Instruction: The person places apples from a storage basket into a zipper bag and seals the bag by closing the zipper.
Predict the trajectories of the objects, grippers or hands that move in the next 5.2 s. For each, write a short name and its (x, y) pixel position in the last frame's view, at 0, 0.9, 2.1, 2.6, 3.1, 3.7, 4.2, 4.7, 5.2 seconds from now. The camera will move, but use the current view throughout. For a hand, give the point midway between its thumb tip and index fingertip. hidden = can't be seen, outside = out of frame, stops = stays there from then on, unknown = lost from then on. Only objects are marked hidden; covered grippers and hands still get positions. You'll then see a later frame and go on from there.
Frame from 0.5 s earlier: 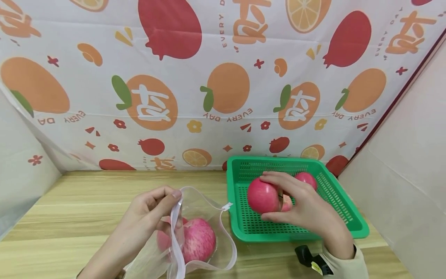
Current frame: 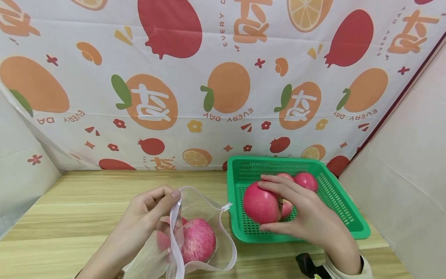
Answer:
red apple: (262, 203) (247, 210) (224, 224) (214, 229) (210, 231) (210, 224) (204, 223) (199, 225) (199, 225)
left hand: (170, 203) (172, 202) (173, 203) (174, 204) (176, 205) (178, 206) (179, 209) (178, 205) (173, 204)
right hand: (247, 209) (234, 220) (209, 240) (200, 245) (195, 246) (196, 238) (195, 232) (201, 226) (211, 214)

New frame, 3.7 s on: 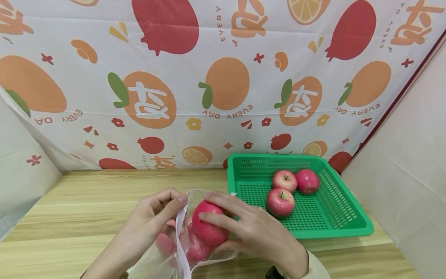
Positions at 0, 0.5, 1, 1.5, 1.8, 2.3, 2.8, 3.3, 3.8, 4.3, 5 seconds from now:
red apple: (210, 223) (204, 222) (196, 225) stops
right hand: (195, 238) (195, 231) (200, 225) (210, 213) (221, 203) (230, 192) (239, 182) (245, 174) (250, 169) (254, 166) (259, 168)

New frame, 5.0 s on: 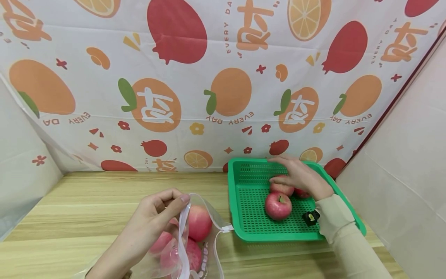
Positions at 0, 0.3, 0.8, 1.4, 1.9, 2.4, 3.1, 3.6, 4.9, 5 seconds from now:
pink-red apple with yellow top: (282, 187) (282, 187) (282, 187) (280, 184) (283, 184) (285, 184) (288, 185) (289, 186) (284, 171) (284, 171)
right hand: (259, 172) (259, 174) (261, 177) (261, 180) (261, 181) (262, 183) (263, 185) (263, 185) (261, 174) (261, 174)

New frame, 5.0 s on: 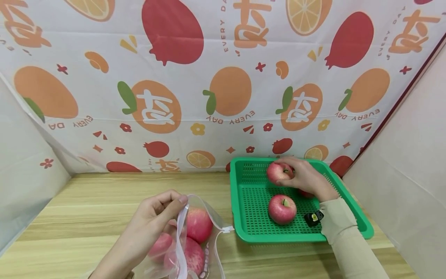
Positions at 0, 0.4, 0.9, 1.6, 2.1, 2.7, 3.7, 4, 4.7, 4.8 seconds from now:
pink-red apple with yellow top: (280, 173) (279, 172) (279, 171) (278, 169) (280, 168) (282, 169) (287, 168) (290, 171) (293, 177) (293, 178)
right hand: (263, 173) (263, 172) (263, 171) (262, 170) (266, 170) (269, 171) (275, 170) (279, 174) (284, 182) (284, 183)

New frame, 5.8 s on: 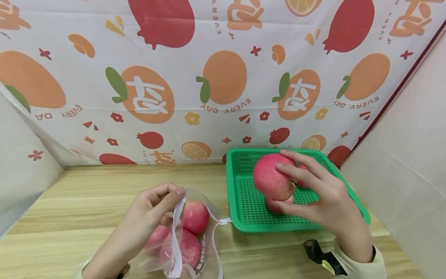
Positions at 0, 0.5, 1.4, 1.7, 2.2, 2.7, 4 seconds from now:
pink-red apple with yellow top: (275, 177) (257, 186) (227, 212) (224, 215) (210, 225) (206, 227) (203, 228)
right hand: (265, 186) (246, 200) (215, 229) (211, 232) (199, 246) (194, 247) (189, 246)

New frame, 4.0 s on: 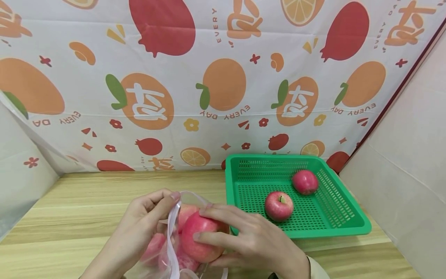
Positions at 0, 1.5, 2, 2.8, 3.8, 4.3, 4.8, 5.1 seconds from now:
pink-red apple with yellow top: (203, 236) (200, 235) (194, 231) stops
left hand: (168, 205) (159, 210) (147, 207) (147, 203) (153, 206) stops
right hand: (189, 254) (200, 241) (221, 214) (257, 191) (268, 187) (265, 181) (260, 185) (258, 189)

